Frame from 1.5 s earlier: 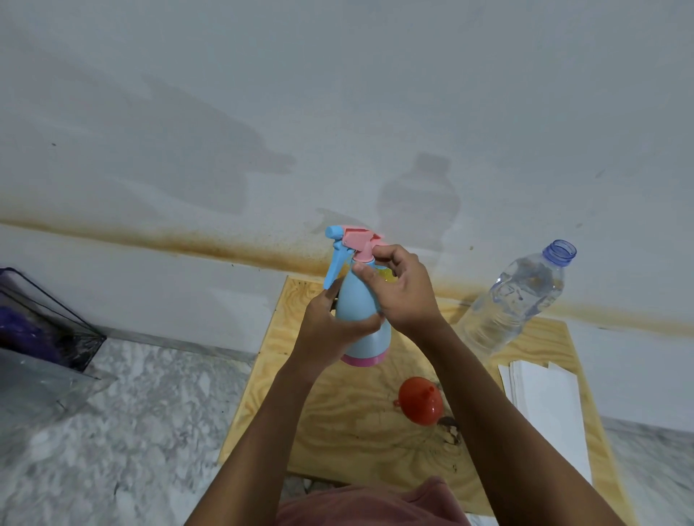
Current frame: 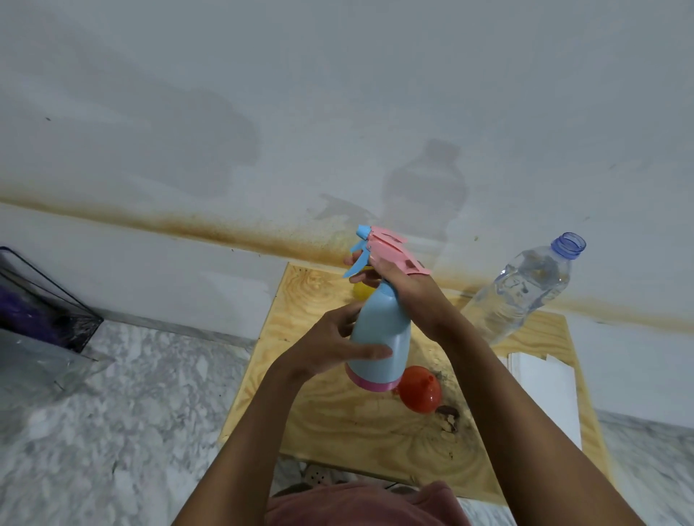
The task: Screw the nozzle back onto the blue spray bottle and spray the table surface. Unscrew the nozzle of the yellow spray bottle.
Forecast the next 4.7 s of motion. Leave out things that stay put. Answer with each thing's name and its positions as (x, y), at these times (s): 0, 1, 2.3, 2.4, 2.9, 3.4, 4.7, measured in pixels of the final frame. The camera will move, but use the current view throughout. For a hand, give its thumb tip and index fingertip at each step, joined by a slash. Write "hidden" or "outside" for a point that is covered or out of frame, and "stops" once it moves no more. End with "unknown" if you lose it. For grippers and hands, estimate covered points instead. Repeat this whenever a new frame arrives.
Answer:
blue spray bottle: (382, 331) (400, 374) (392, 369) (392, 370) (398, 367) (363, 318) (322, 261)
yellow spray bottle: (363, 291) (363, 291) (363, 291) (363, 291) (363, 291) (363, 291) (374, 279)
left hand: (388, 349)/(389, 310) (331, 369)/(299, 344) (331, 368)/(295, 337) (331, 368)/(294, 337) (329, 370)/(295, 337) (383, 334)/(358, 297) (336, 278)/(321, 251)
right hand: (370, 254)/(352, 253) (346, 311)/(346, 324) (333, 312)/(338, 328) (334, 313)/(340, 329) (344, 301)/(346, 314) (353, 275)/(353, 273) (387, 249)/(391, 251)

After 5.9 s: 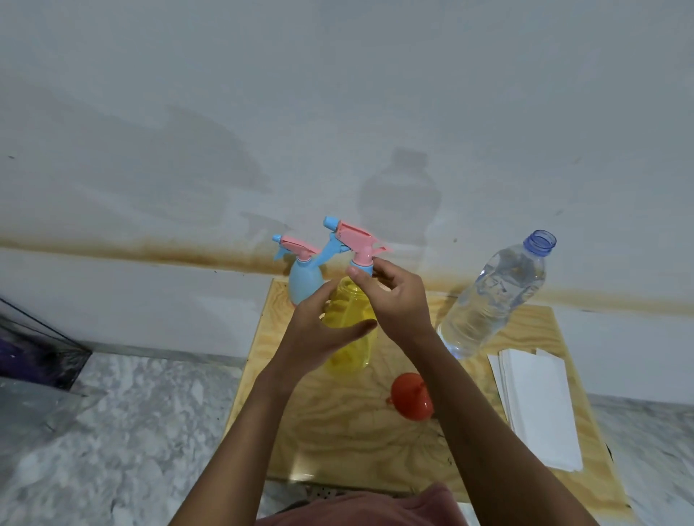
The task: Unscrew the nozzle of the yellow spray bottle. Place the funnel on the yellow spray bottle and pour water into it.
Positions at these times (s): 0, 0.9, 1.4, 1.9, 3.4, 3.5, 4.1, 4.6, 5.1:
yellow spray bottle: (350, 325) (358, 323) (351, 318) (346, 319) (352, 357) (351, 358) (353, 358) (368, 363) (365, 363)
pink and blue spray nozzle of the yellow bottle: (356, 241) (374, 230) (357, 231) (342, 240) (386, 312) (384, 314) (384, 323) (422, 350) (422, 350)
left hand: (375, 320)/(357, 281) (380, 313)/(366, 279) (374, 314)/(354, 275) (369, 318)/(338, 275) (369, 368)/(352, 337) (369, 369)/(353, 338) (369, 371)/(351, 339) (384, 371)/(367, 340) (379, 369)/(356, 339)
right hand: (354, 268)/(350, 265) (367, 256)/(365, 245) (345, 258)/(360, 248) (337, 263)/(353, 251) (379, 333)/(390, 329) (378, 335)/(386, 338) (381, 338)/(392, 340) (424, 393)/(435, 375) (426, 381)/(427, 372)

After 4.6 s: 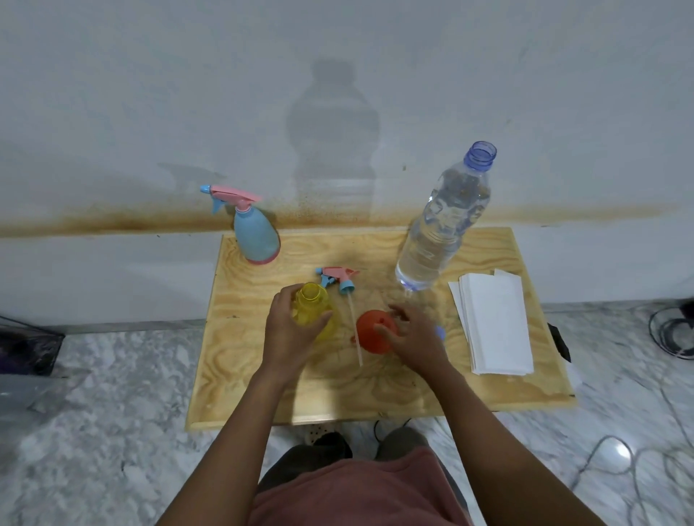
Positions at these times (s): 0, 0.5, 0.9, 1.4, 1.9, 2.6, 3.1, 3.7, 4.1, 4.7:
red plastic funnel: (375, 331) (372, 327) (386, 311) (387, 327) (360, 283) (314, 270) (313, 279) (308, 282) (306, 283) (300, 283)
left hand: (332, 314)/(310, 287) (328, 312)/(302, 288) (330, 313)/(305, 288) (330, 314)/(304, 288) (334, 314)/(298, 264) (285, 265)/(287, 273) (285, 272)/(285, 287) (281, 273)/(282, 269) (278, 273)/(281, 273) (276, 272)/(279, 267)
right hand: (376, 327)/(388, 309) (378, 316)/(380, 307) (387, 296)/(387, 285) (388, 307)/(383, 302) (360, 259)/(360, 248) (325, 248)/(318, 254) (321, 257)/(319, 277) (330, 263)/(325, 266) (361, 248)/(361, 239) (423, 219)/(462, 183)

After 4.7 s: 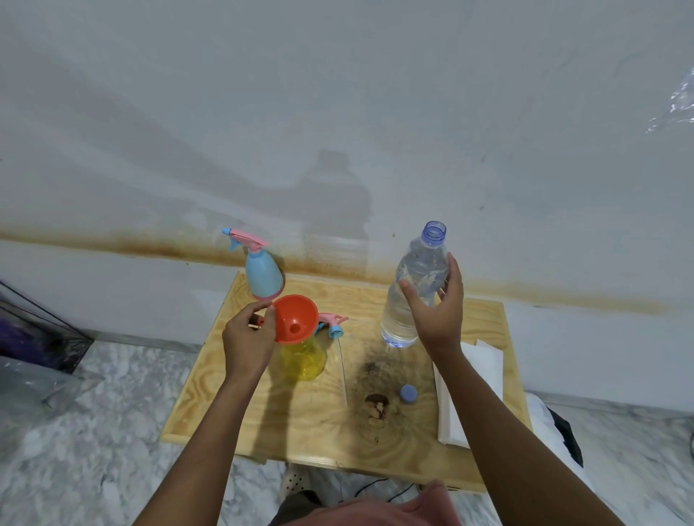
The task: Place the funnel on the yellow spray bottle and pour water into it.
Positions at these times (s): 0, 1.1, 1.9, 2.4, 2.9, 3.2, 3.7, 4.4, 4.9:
large clear water bottle: (415, 286) (423, 275) (379, 348) (376, 382) (382, 392) (384, 395) (386, 394) stops
right hand: (402, 281)/(445, 256) (408, 263)/(449, 229) (353, 314)/(362, 266) (332, 342)/(331, 302) (330, 348)/(330, 316) (329, 348)/(329, 319) stops

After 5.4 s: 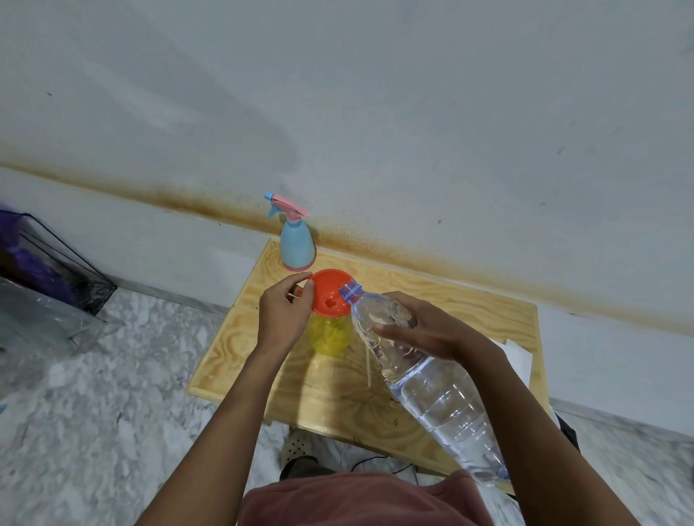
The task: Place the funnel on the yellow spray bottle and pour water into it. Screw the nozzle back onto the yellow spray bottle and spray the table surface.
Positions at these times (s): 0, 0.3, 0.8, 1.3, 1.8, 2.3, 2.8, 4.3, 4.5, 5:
pink and blue spray nozzle of the yellow bottle: (367, 301) (367, 301) (367, 301) (367, 301) (367, 301) hidden hidden (356, 299) (357, 301) (380, 267)
red plastic funnel: (331, 293) (331, 293) (332, 294) (332, 294) (334, 293) (334, 294) (340, 296) (390, 341) stops
large clear water bottle: (427, 380) (416, 366) (437, 310) (456, 268) (460, 268) stops
left hand: (308, 279)/(312, 270) (308, 279)/(313, 271) (310, 279)/(314, 272) (311, 279)/(317, 273) (313, 277)/(318, 272) (313, 279)/(318, 273) (331, 312)/(333, 290) (343, 324)/(337, 300) (342, 323)/(335, 301) (343, 339)/(324, 300)
right hand: (374, 326)/(370, 302) (376, 328)/(375, 290) (433, 284)/(459, 243) (453, 241)/(494, 225) (446, 257)/(500, 245) (355, 286)/(355, 286) (363, 282)/(358, 281) (361, 307)/(371, 304) (353, 308)/(368, 314) (377, 280)/(383, 279)

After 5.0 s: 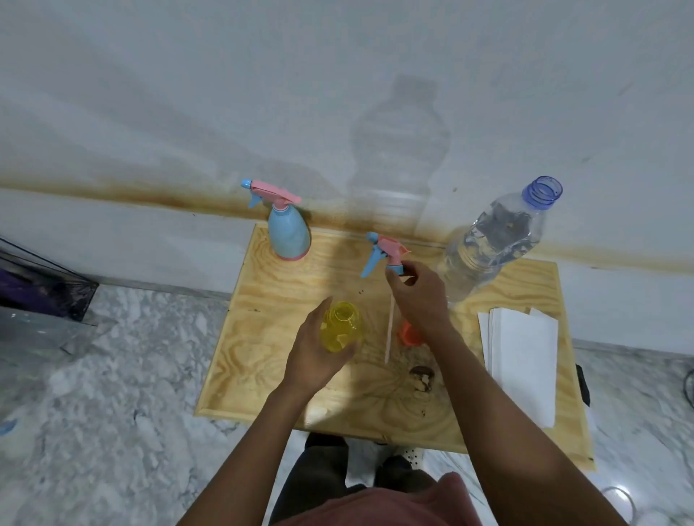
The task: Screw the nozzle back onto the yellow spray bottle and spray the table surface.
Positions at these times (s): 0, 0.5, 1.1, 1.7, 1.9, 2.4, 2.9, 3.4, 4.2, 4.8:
yellow spray bottle: (340, 328) (342, 321) (353, 308) (368, 307) (374, 308) (386, 308) (391, 305) (396, 309) (401, 317) (375, 339)
pink and blue spray nozzle of the yellow bottle: (388, 249) (440, 198) (389, 205) (386, 214) (386, 211) (407, 204) (417, 196) (400, 220) (393, 210) (376, 234)
left hand: (360, 341)/(331, 297) (364, 336)/(352, 297) (382, 322)/(353, 277) (399, 308)/(375, 279) (402, 306)/(382, 283) (412, 303)/(401, 278) (418, 297)/(405, 268) (421, 301)/(406, 284) (423, 309)/(409, 276) (380, 342)/(376, 303)
right hand: (389, 269)/(395, 265) (430, 223)/(428, 206) (384, 234)/(384, 214) (382, 249)/(389, 229) (386, 245)/(400, 238) (405, 232)/(391, 227) (402, 231)/(392, 220) (403, 233)/(395, 226) (398, 247)/(392, 235) (348, 253)/(333, 237)

